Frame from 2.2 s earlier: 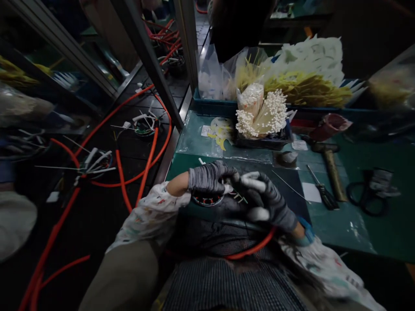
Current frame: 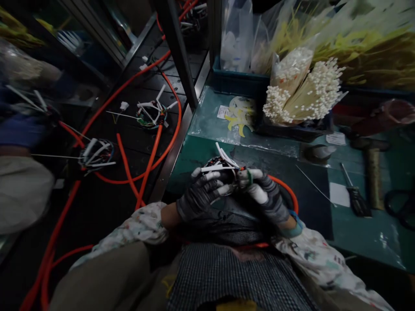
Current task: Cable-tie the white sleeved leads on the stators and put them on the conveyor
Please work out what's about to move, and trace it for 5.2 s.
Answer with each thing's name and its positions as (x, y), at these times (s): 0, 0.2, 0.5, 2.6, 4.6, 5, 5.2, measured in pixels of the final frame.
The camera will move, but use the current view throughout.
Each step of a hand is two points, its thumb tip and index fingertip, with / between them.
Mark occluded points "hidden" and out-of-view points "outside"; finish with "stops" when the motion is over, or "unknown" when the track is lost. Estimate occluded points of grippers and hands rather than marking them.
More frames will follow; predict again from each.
stator with white sleeved leads and orange cable: (218, 174) (217, 172) (220, 171) (247, 190) (231, 166) stops
white cable tie: hidden hidden hidden hidden (254, 191) (245, 196) (243, 193)
left hand: (216, 194)/(229, 188) (212, 197)/(223, 196) (208, 178)/(205, 156) (240, 199)/(256, 180) (231, 185)/(231, 177) (236, 187)/(233, 179) (234, 186)/(233, 179)
right hand: (245, 180)/(239, 174) (221, 186)/(213, 176) (211, 187)/(207, 180) (248, 199)/(244, 187) (296, 172)/(293, 170) (274, 215)/(270, 210) unknown

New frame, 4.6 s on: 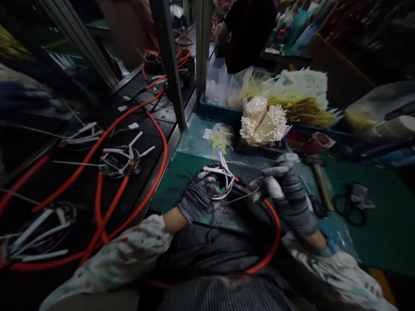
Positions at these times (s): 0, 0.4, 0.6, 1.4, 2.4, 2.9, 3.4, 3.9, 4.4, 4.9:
white cable tie: (241, 197) (233, 205) (231, 202) (223, 192) (222, 191) hidden hidden hidden hidden (242, 175)
left hand: (218, 200)/(217, 192) (223, 201)/(220, 193) (221, 200)/(220, 193) (223, 199)/(220, 194) (222, 199)/(219, 192) (221, 197)/(220, 192) (201, 188)/(212, 189) (205, 199)/(209, 196) (214, 200)/(210, 194) (213, 201)/(211, 193)
right hand: (271, 176)/(269, 176) (260, 219)/(256, 213) unknown

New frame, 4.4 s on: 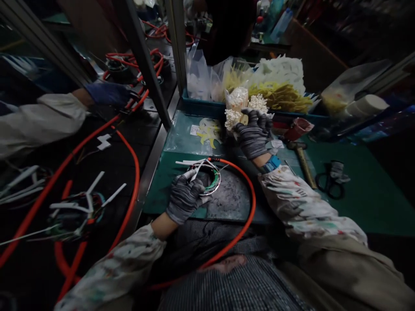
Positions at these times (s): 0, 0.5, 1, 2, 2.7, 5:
white cable tie: hidden (231, 167) (225, 168) (225, 168) (225, 158) (225, 167)
white cable tie: hidden (251, 159) (213, 201) hidden (206, 199) hidden
small grey cutter: (271, 151) (271, 151) (271, 151) (271, 151) (271, 151) (250, 177)
left hand: (206, 195)/(202, 189) (206, 195)/(203, 189) (206, 197)/(202, 189) (205, 197)/(202, 189) (206, 195)/(204, 191) (199, 171)/(202, 161)
right hand: (234, 129)/(236, 121) (260, 144)/(262, 144) (242, 201)/(229, 203) unknown

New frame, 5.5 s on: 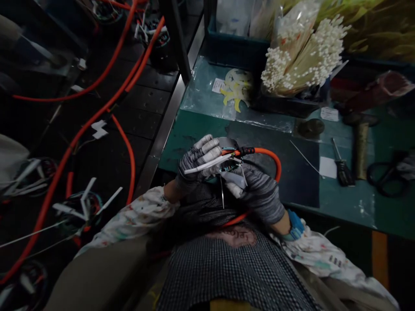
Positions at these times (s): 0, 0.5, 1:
stator with white sleeved leads and orange cable: (220, 162) (230, 157) (239, 148)
white cable tie: (243, 173) (252, 163) hidden
white cable tie: (222, 194) (232, 190) (250, 180)
small grey cutter: (234, 179) (252, 174) (264, 159)
left hand: (215, 171)/(223, 151) (230, 156)/(241, 143) (256, 131)/(250, 125)
right hand: (229, 178)/(226, 172) (244, 173)/(253, 179) (258, 159)/(259, 159)

